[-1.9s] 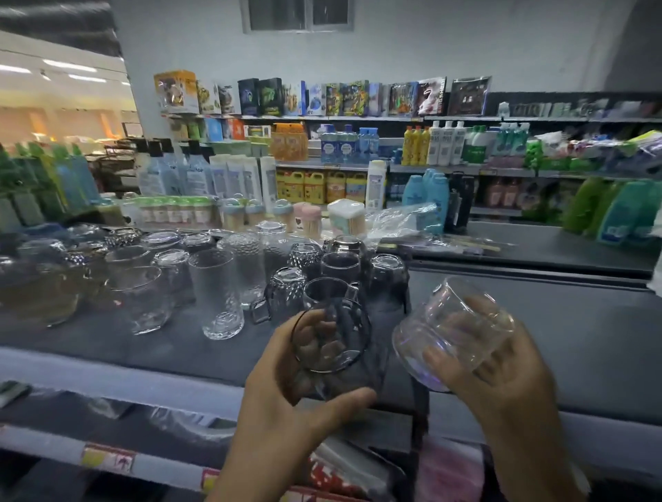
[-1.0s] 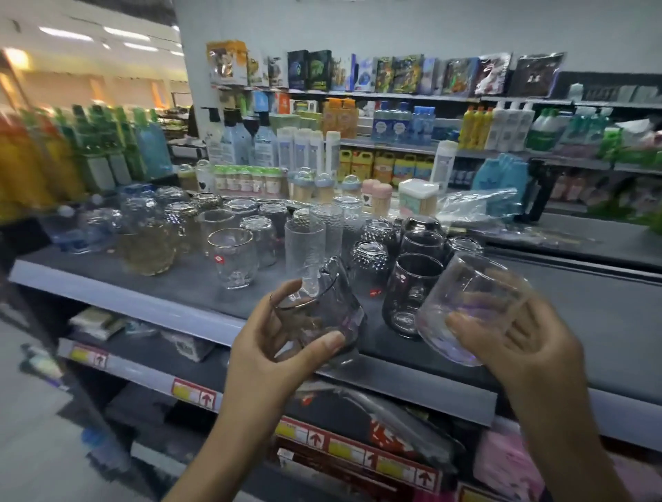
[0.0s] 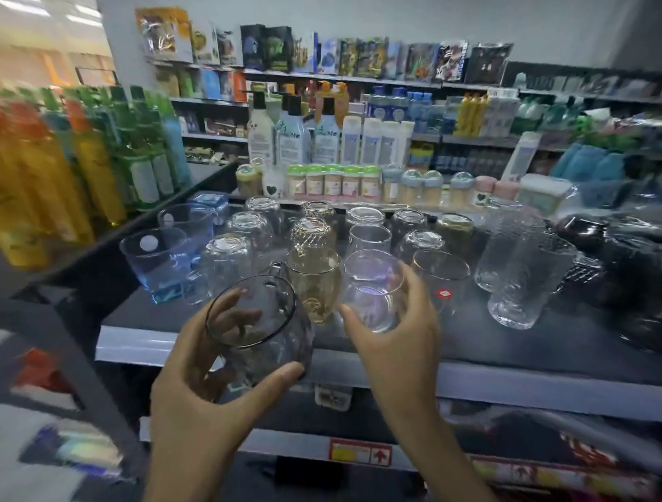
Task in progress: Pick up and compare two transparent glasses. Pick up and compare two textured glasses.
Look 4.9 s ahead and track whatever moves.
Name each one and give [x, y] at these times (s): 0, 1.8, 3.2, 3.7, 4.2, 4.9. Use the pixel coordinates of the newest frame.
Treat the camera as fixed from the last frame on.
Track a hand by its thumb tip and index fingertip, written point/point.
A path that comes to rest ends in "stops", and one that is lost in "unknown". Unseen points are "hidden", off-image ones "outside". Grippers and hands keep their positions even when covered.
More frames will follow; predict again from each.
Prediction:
smoky gray glass mug with handle: [261, 333] outside outside outside outside outside
clear iridescent glass: [372, 290] [365, 279] stops
left hand: [319, 402]/[258, 307] outside outside outside outside outside
right hand: [340, 309]/[394, 264] outside outside outside outside outside

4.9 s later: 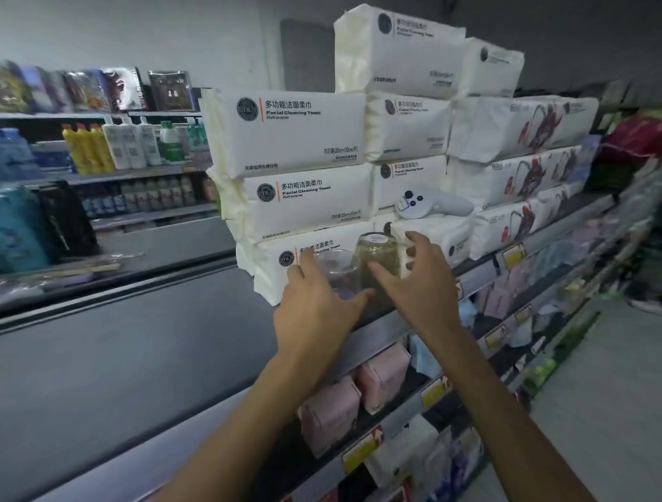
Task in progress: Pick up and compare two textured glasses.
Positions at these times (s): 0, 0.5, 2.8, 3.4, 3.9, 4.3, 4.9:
clear iridescent glass: [337, 275] [331, 288] hidden hidden hidden hidden hidden
left hand: [375, 290]/[314, 249] [363, 296]/[318, 266] unknown
right hand: [372, 264]/[404, 235] [353, 258]/[396, 244] unknown

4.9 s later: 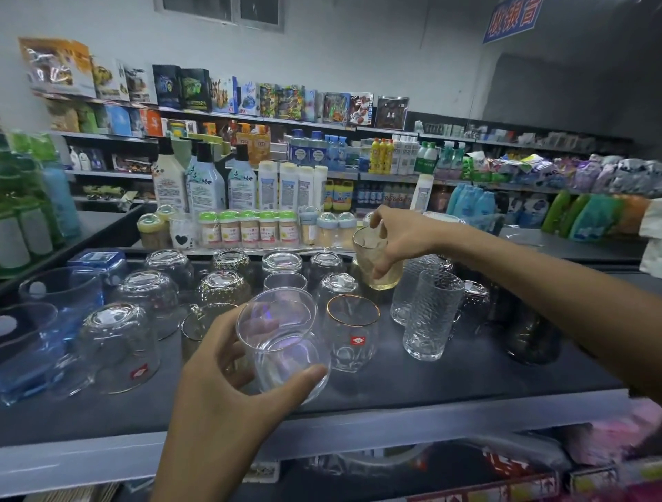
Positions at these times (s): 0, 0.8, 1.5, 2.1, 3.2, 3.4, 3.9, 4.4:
clear iridescent glass: [284, 344] [305, 344] [269, 383] [207, 439] [303, 374] [299, 372] [286, 371] [287, 371]
amber textured glass: [379, 257] [376, 288] [391, 297] [379, 295] stops
left hand: [325, 397]/[284, 312] [351, 397]/[306, 319] [318, 434]/[267, 349] outside/[215, 405] [290, 412]/[261, 361] [293, 413]/[266, 364] [283, 401]/[261, 369] [273, 420]/[254, 391]
right hand: [372, 277]/[371, 225] [383, 314]/[376, 266] [376, 298]/[371, 258] outside/[240, 411] [286, 431]/[311, 329] [283, 422]/[291, 325] [283, 392]/[287, 337] [300, 418]/[324, 344]

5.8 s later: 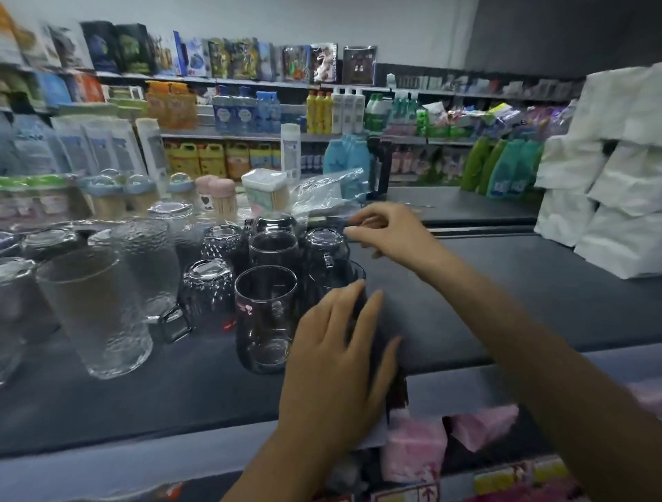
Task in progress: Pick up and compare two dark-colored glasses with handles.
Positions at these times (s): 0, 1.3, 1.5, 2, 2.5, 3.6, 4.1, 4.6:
smoky gray glass mug with handle: [326, 249] [337, 207] [345, 191] [344, 188] [339, 189] [323, 219] [324, 237] [318, 249]
left hand: [389, 336]/[373, 296] [383, 337]/[373, 306] [375, 329]/[369, 304] [373, 223]/[340, 153] [376, 208]/[345, 135] [357, 195]/[313, 179] [370, 209]/[319, 205] [355, 219]/[321, 219]
right hand: [346, 230]/[350, 224] [347, 179]/[343, 188] [367, 162]/[359, 177] [361, 160]/[343, 191] [362, 162]/[339, 194] [353, 227]/[345, 200] [363, 239]/[347, 228] [351, 252]/[341, 229]

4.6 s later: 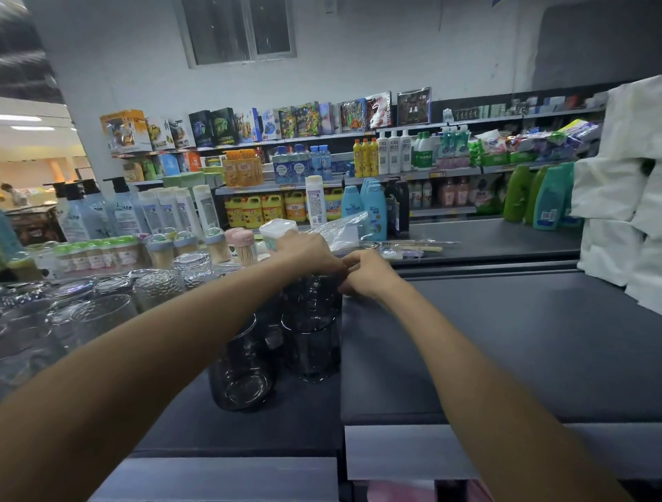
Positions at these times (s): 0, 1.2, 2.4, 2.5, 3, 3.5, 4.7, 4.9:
smoky gray glass mug with handle: [311, 342] [311, 342] [311, 342] [311, 342] [293, 362] [267, 386] [286, 383] [291, 347]
left hand: [349, 262]/[315, 264] [324, 362]/[322, 328] [280, 369]/[287, 364] [269, 381]/[279, 378] [261, 418]/[252, 399] [326, 422]/[262, 339] [256, 390]/[307, 406] [220, 412]/[237, 414]
right hand: [344, 295]/[337, 272] [325, 292]/[322, 280] [338, 299]/[318, 288] [341, 334]/[308, 322] [320, 390]/[322, 373] [312, 394]/[315, 319] [290, 436]/[304, 301] [280, 387]/[308, 281]

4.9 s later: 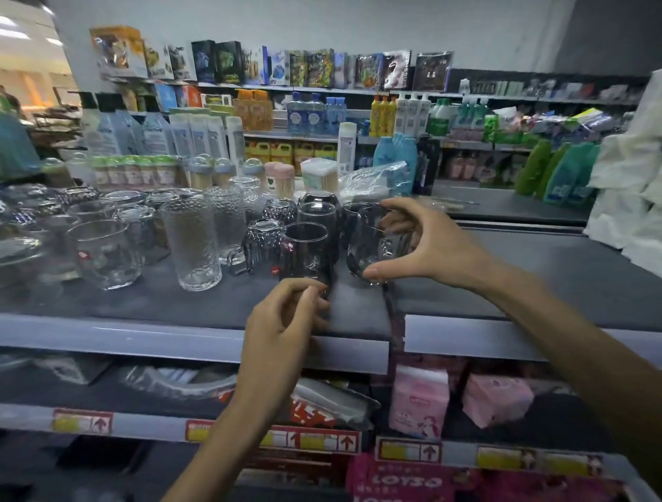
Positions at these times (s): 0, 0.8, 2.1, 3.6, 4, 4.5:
smoky gray glass mug with handle: [376, 245] [362, 257] [361, 250] [363, 240] [363, 240] [353, 230]
smoky gray glass mug with handle: [361, 218] [361, 218] [361, 218] [360, 210] [360, 205] [349, 193]
left hand: [314, 290]/[327, 293] [357, 282]/[355, 266] [368, 269]/[366, 266] [371, 262]/[368, 264] [375, 267]/[364, 254] [298, 181]/[299, 175]
right hand: [369, 272]/[378, 203] [354, 289]/[361, 223] [384, 246]/[374, 241] [370, 221]/[366, 213] [376, 210]/[367, 198] [319, 180]/[324, 172]

